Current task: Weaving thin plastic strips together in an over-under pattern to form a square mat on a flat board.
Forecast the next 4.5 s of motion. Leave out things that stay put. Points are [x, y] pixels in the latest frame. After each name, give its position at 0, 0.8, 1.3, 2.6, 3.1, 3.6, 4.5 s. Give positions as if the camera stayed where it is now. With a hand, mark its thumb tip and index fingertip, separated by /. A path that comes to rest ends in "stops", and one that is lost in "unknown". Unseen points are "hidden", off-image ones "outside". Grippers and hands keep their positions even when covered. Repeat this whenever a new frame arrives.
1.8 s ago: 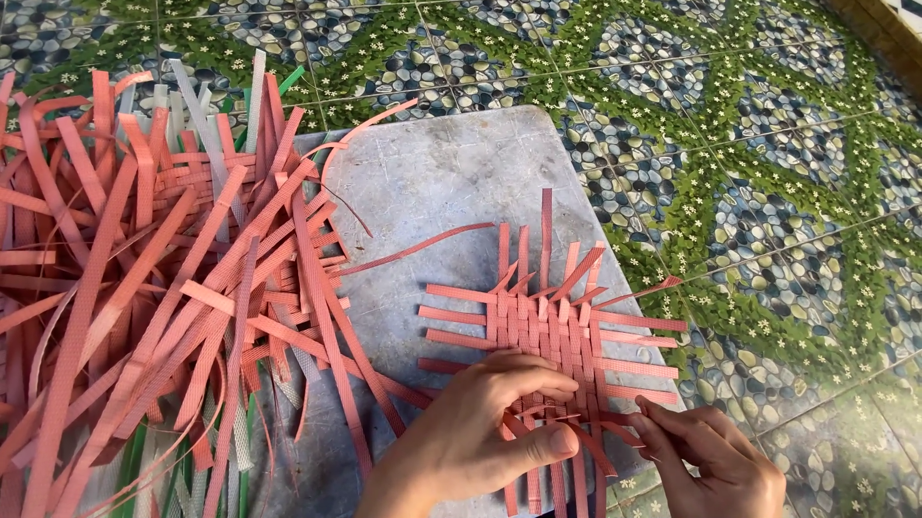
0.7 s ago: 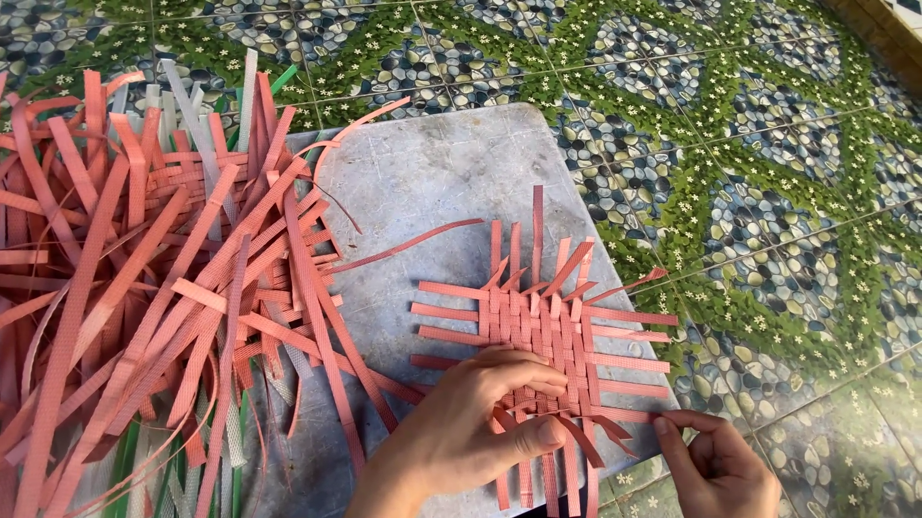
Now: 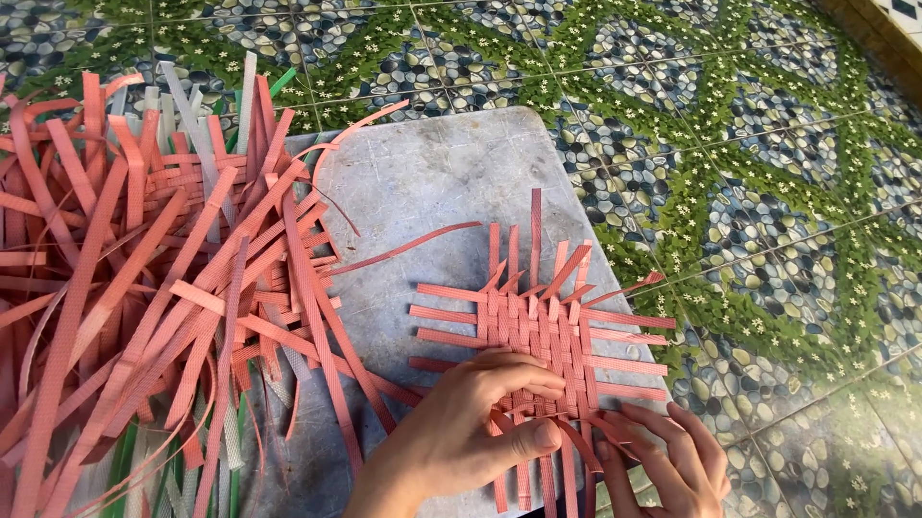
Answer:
woven pink strip mat: [539, 347] [536, 346] [526, 345] [509, 335] stops
single pink plastic strip: [320, 335] [320, 335] [320, 335] hidden hidden [590, 387] [565, 365]
left hand: [559, 436]/[566, 394] [550, 427]/[566, 390] [501, 405]/[494, 346] unknown
right hand: [612, 439]/[606, 421] [597, 436]/[600, 406] [566, 426]/[563, 414] unknown

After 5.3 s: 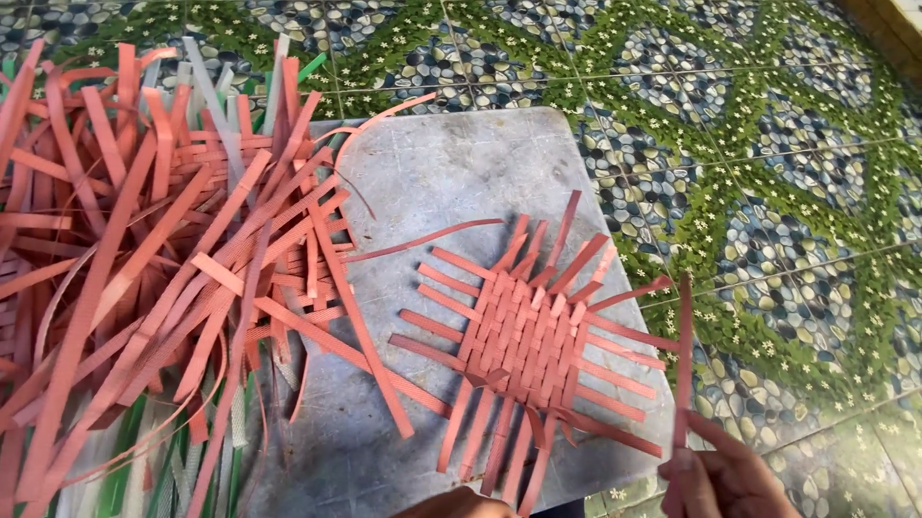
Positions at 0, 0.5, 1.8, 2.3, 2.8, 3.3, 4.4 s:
single pink plastic strip: [683, 403] [718, 384] [660, 385] [644, 383] [630, 395] [621, 391] [591, 383]
right hand: [684, 451]/[686, 416] [732, 466]/[733, 432] [684, 424]/[678, 398] [669, 428]/[662, 408] [656, 459]/[653, 440] [634, 457]/[660, 461] [577, 474]/[590, 422]

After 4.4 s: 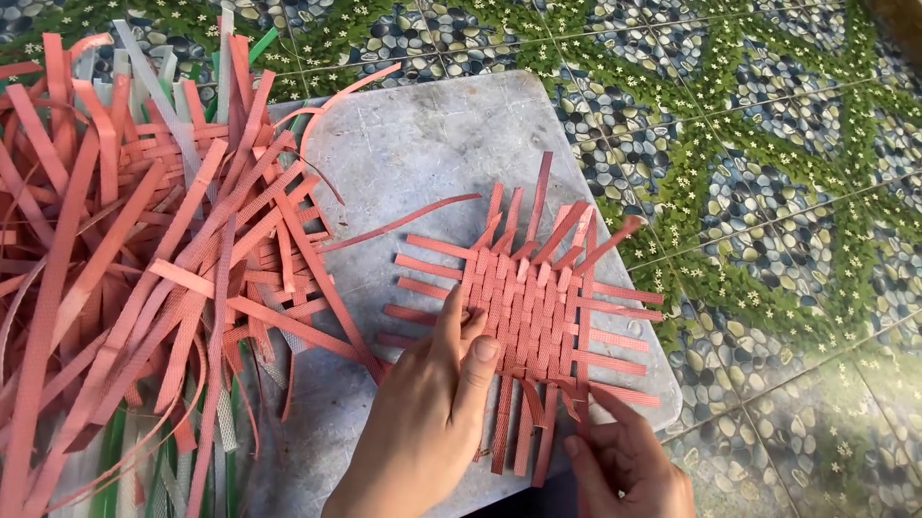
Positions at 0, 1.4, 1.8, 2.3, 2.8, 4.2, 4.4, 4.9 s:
single pink plastic strip: [583, 350] [602, 342] [598, 380] [600, 452] [635, 449] [620, 415] [616, 415] [593, 448]
left hand: [491, 342]/[464, 286] [559, 324]/[531, 352] [550, 345]/[550, 349] [579, 353]/[570, 350] [576, 353]/[567, 347] [565, 343]/[565, 345] stops
right hand: [575, 440]/[585, 388] [581, 423]/[575, 373] [578, 425]/[583, 376] [591, 468]/[564, 435] [592, 470]/[564, 451] [561, 474]/[578, 436] [562, 479]/[578, 437] [648, 434]/[653, 398]

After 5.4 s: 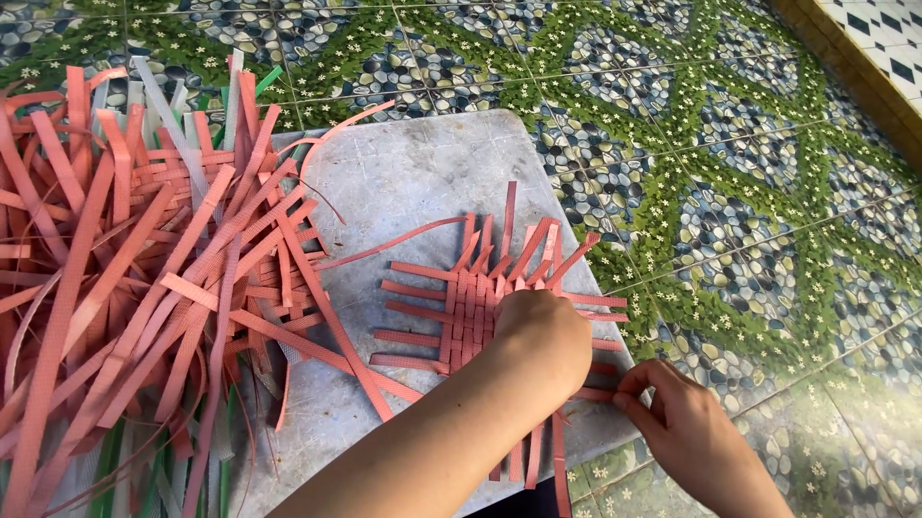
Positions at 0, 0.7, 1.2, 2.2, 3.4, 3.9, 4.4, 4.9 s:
woven pink strip mat: [500, 328] [502, 324] [500, 326] [504, 333] [528, 341] [531, 356] stops
left hand: [557, 365]/[553, 356] [556, 353]/[554, 355] [554, 355]/[548, 362] [504, 464]/[516, 454] [504, 441]/[478, 382] [470, 423]/[474, 369] [471, 410]/[473, 372] [469, 414]/[468, 377]
right hand: [621, 401]/[624, 399] [577, 391]/[582, 370] [566, 397]/[577, 404] [557, 396]/[572, 413] [526, 464]/[533, 423] [528, 469]/[505, 441] [511, 451]/[500, 436] [508, 417]/[519, 425]

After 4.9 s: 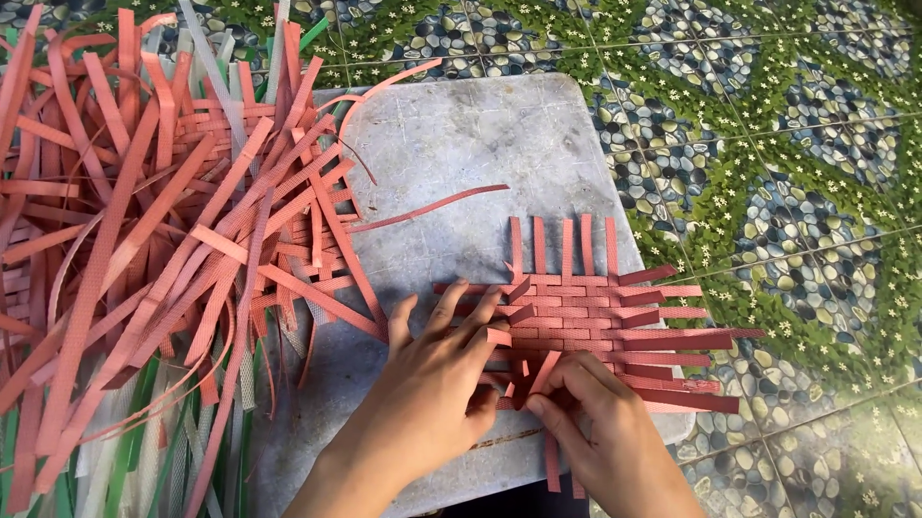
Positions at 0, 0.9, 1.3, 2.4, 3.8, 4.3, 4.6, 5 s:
left hand: [491, 390]/[494, 353] [517, 454]/[519, 422] [524, 429]/[518, 426] [499, 462]/[509, 451] [511, 413]/[514, 389] [512, 452]/[513, 383] [491, 457]/[509, 458] [578, 498]/[569, 448]
right hand: [533, 399]/[543, 409] [517, 389]/[542, 386] [522, 392]/[540, 385] [531, 415]/[536, 414] [530, 418]/[523, 395] [539, 431]/[535, 412] [654, 462]/[634, 456] outside/[590, 450]

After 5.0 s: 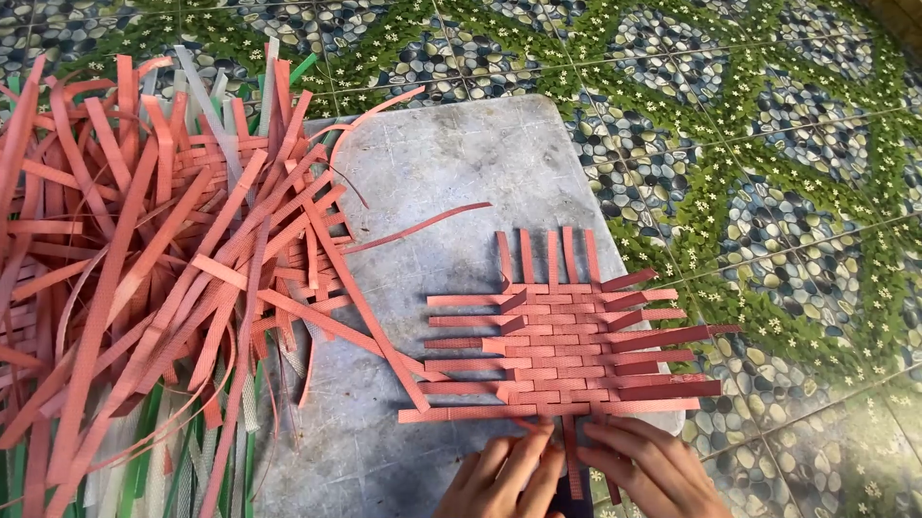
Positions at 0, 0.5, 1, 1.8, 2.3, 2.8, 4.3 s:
left hand: [567, 496]/[558, 448] [555, 452]/[555, 422] [551, 453]/[548, 466] [547, 462]/[549, 475] [545, 458]/[548, 468] [548, 452]/[550, 462] [575, 440]/[578, 411]
right hand: outside/[577, 449] [578, 457]/[569, 428] [570, 448]/[569, 418] [585, 450]/[569, 425] [576, 411]/[583, 401] [572, 398]/[573, 384] [576, 426]/[561, 372]

